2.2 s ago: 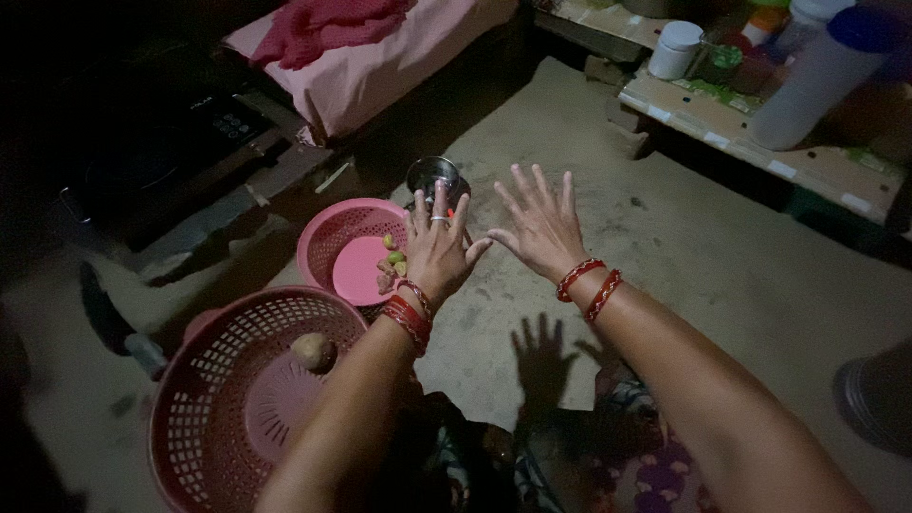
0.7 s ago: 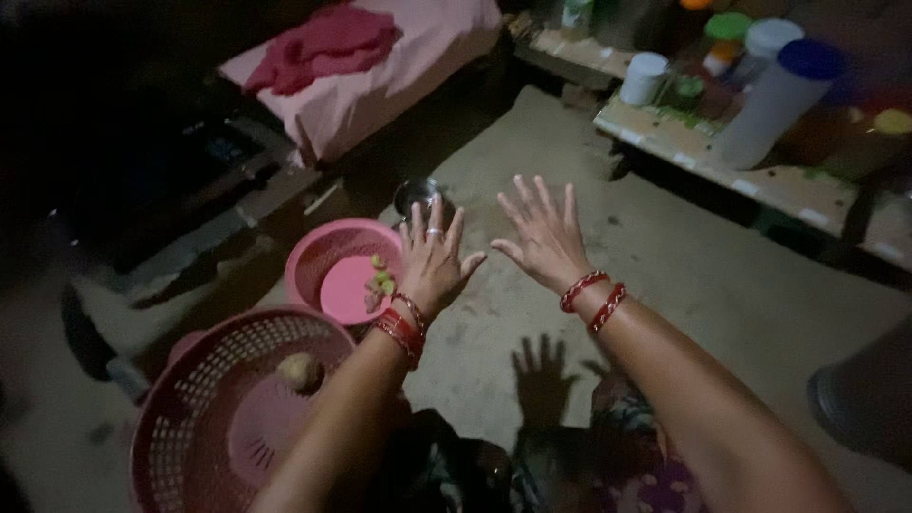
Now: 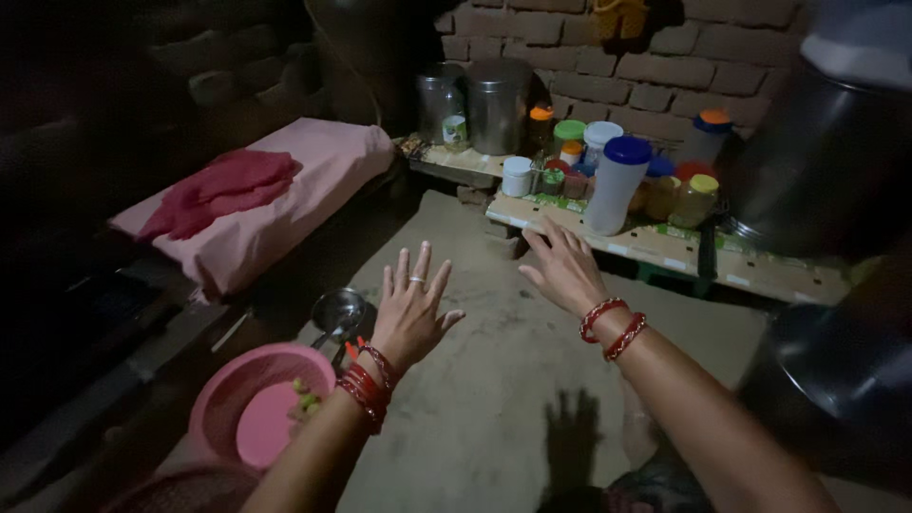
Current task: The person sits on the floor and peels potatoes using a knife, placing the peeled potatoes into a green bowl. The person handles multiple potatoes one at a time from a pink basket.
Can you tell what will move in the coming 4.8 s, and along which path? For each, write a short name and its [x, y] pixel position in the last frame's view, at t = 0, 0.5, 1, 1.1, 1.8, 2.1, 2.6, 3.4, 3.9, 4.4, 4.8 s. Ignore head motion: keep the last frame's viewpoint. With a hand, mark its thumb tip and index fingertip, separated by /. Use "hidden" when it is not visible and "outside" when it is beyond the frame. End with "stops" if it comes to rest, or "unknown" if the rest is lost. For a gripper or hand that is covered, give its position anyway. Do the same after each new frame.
peeler knife with pink handle: hidden hidden hidden hidden hidden hidden [442, 182] [365, 499] outside [349, 450] [322, 381]
left hand: [461, 314]/[445, 263] [476, 248]/[465, 201] [501, 214]/[500, 165] [507, 218]/[503, 176] [534, 213]/[522, 185] [533, 166]/[519, 135] [452, 202]/[428, 179] outside outside [248, 357]/[240, 339] [321, 418]/[304, 415]
right hand: [524, 269]/[529, 231] [544, 141]/[560, 108] [653, 2]/outside outside outside outside [442, 160]/[433, 158] [590, 491]/[572, 460] [607, 501]/[594, 496] [650, 215]/[645, 218] [553, 362]/[549, 339]

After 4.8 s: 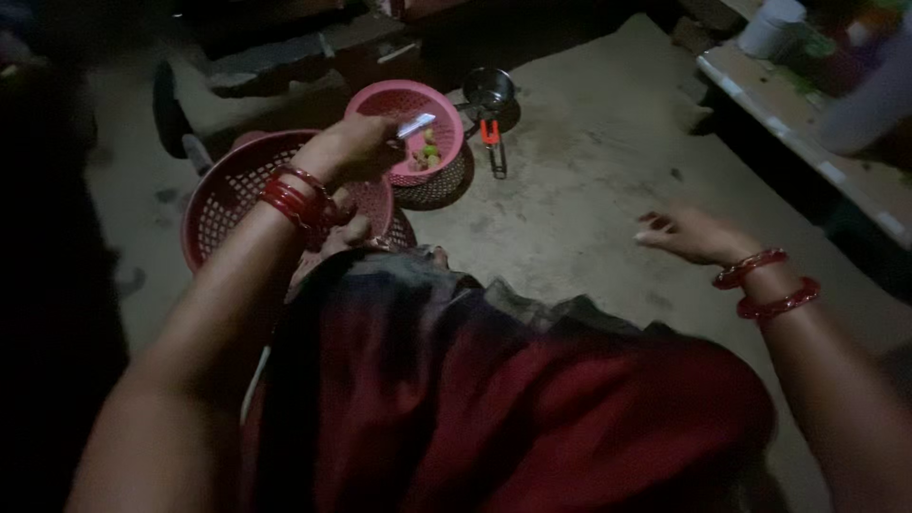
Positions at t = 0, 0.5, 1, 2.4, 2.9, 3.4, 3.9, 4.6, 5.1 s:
peeler knife with pink handle: [412, 128] [428, 54] outside hidden hidden hidden [277, 407] [542, 226] [500, 277]
green plastic bowl: hidden hidden hidden hidden hidden hidden hidden [528, 217] [515, 248]
oval potato: hidden hidden hidden hidden hidden hidden hidden [320, 231] [343, 236]
left hand: [398, 159]/[387, 150] [425, 100]/[442, 79] outside unknown
right hand: [635, 239]/[649, 219] [377, 168]/[370, 143] [249, 128]/[226, 106] unknown

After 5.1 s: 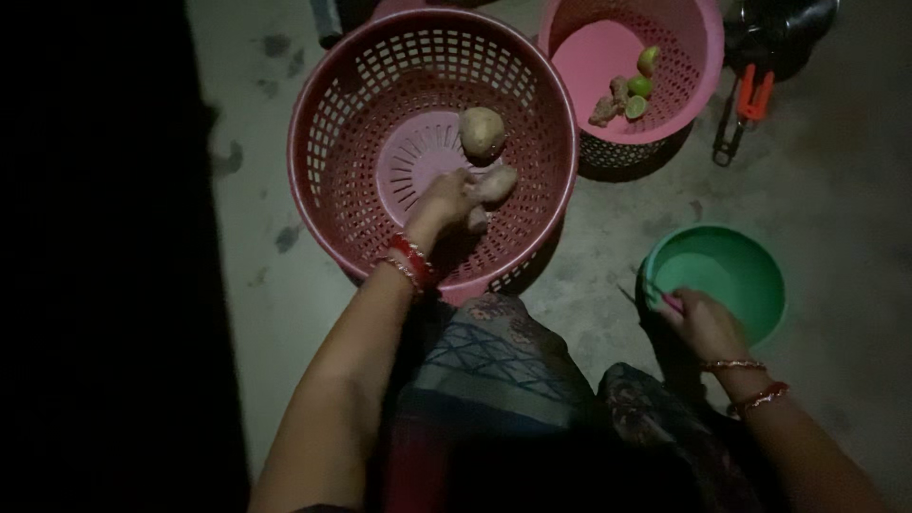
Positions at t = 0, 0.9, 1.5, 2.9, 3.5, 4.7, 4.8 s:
peeler knife with pink handle: [664, 296] [689, 283] outside outside outside outside [911, 54]
green plastic bowl: [714, 285] [863, 309] stops
oval potato: [494, 184] [498, 164] outside [883, 73] [834, 32] [828, 45] [828, 44]
left hand: [480, 194]/[471, 178] [514, 174]/[495, 139] outside outside outside outside outside
right hand: [660, 312]/[673, 300] [693, 298]/[703, 304] outside [906, 124]/outside [878, 71]/[907, 103] [845, 94]/[909, 117] [844, 93]/[897, 122]

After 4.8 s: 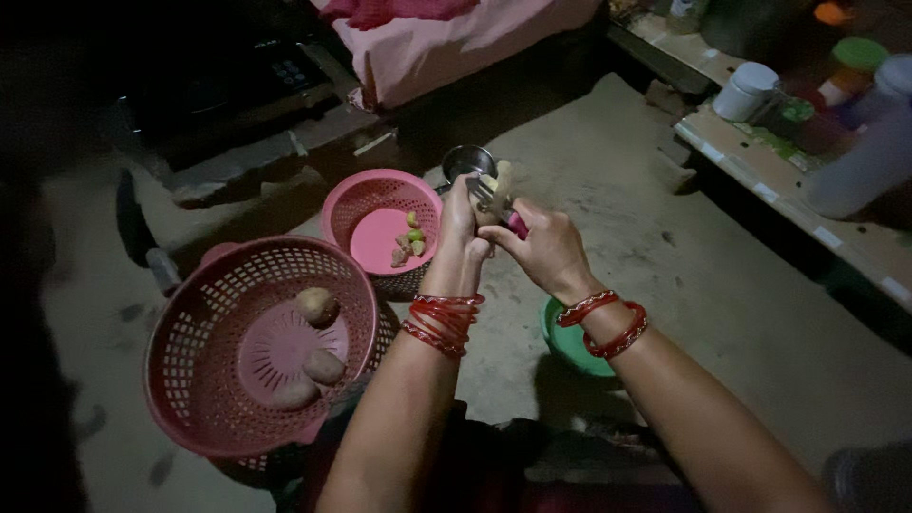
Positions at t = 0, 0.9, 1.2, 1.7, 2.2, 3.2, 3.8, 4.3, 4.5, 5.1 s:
peeler knife with pink handle: [497, 205] [522, 188] [516, 189] [530, 175] [528, 188] [519, 190] [517, 193] [515, 194] [514, 195] [498, 203]
oval potato: [487, 202] [503, 198] [500, 205] [514, 195] [507, 212] [500, 210] [499, 208] [497, 209] [496, 210] [493, 198]
left hand: [471, 173]/[490, 178] [483, 165]/[511, 185] [482, 163]/[520, 184] [493, 164]/[521, 201] [500, 172]/[523, 203] [491, 171]/[515, 205] [487, 175]/[510, 196] [485, 177]/[506, 197] [485, 175]/[507, 190] [477, 171]/[505, 186]
right hand: [482, 231]/[519, 233] [499, 210]/[528, 225] [501, 202]/[525, 220] [510, 203]/[540, 220] [514, 210]/[545, 226] [495, 234]/[529, 226] [492, 242]/[518, 228] [491, 240]/[527, 235] [492, 241]/[520, 231] [488, 232]/[523, 223]

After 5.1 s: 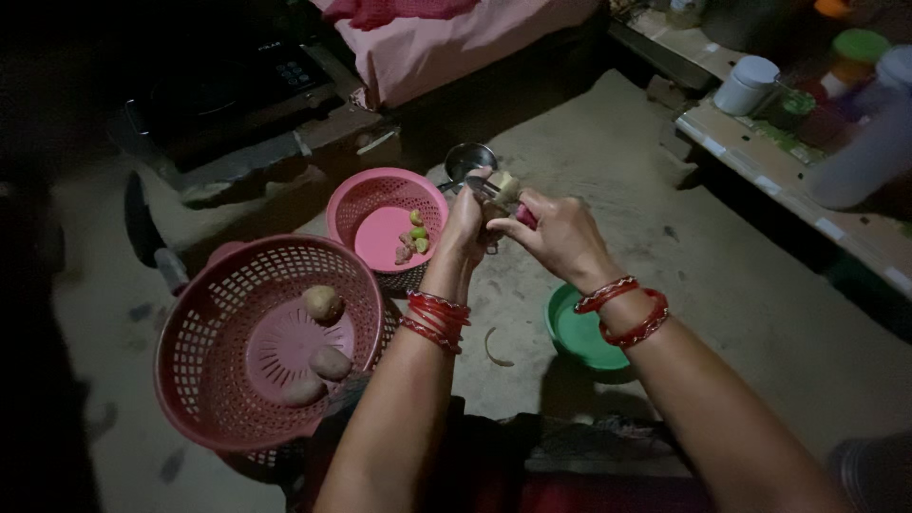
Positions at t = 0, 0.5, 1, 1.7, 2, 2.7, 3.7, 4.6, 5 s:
peeler knife with pink handle: [503, 200] [490, 213] [523, 192] [506, 196] [493, 213] [519, 186] [496, 196] [474, 215] [486, 200]
oval potato: [497, 195] [497, 194] [494, 199] [487, 198] [489, 193] [490, 201] [484, 202] [475, 200] [476, 201]
left hand: [482, 168]/[509, 183] [482, 168]/[508, 183] [483, 170]/[510, 179] [477, 170]/[499, 170] [475, 169]/[494, 170] [482, 170]/[503, 169] [475, 173]/[496, 165] [466, 169]/[476, 174] [459, 173]/[474, 170]
right hand: [492, 228]/[527, 219] [492, 229]/[518, 226] [491, 233]/[522, 209] [487, 229]/[520, 232] [483, 230]/[512, 235] [496, 223]/[531, 216] [491, 217]/[518, 229] [477, 228]/[499, 236] [477, 228]/[499, 230]

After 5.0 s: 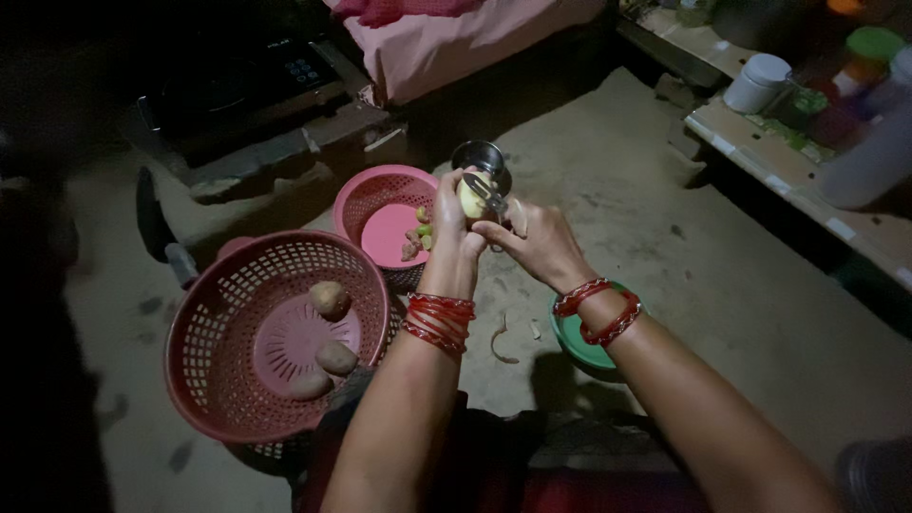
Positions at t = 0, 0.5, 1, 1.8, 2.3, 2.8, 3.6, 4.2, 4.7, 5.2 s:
peeler knife with pink handle: [486, 195] [471, 212] [481, 195] [486, 191] [472, 207] [512, 182] [521, 184] [516, 189] [489, 186] [502, 186]
left hand: [458, 168]/[473, 164] [461, 167]/[473, 165] [460, 165]/[477, 163] [457, 165]/[471, 162] [462, 159]/[476, 161] [462, 156]/[482, 152] [473, 164]/[491, 160] [472, 166]/[491, 161] [454, 166]/[473, 157] [469, 168]/[491, 167]
right hand: [477, 224]/[500, 227] [478, 230]/[490, 225] [474, 222]/[494, 220] [473, 221]/[487, 214] [476, 225]/[491, 229] [483, 220]/[519, 212] [490, 228]/[520, 203] [489, 226]/[512, 209] [474, 226]/[500, 217] [476, 234]/[512, 210]

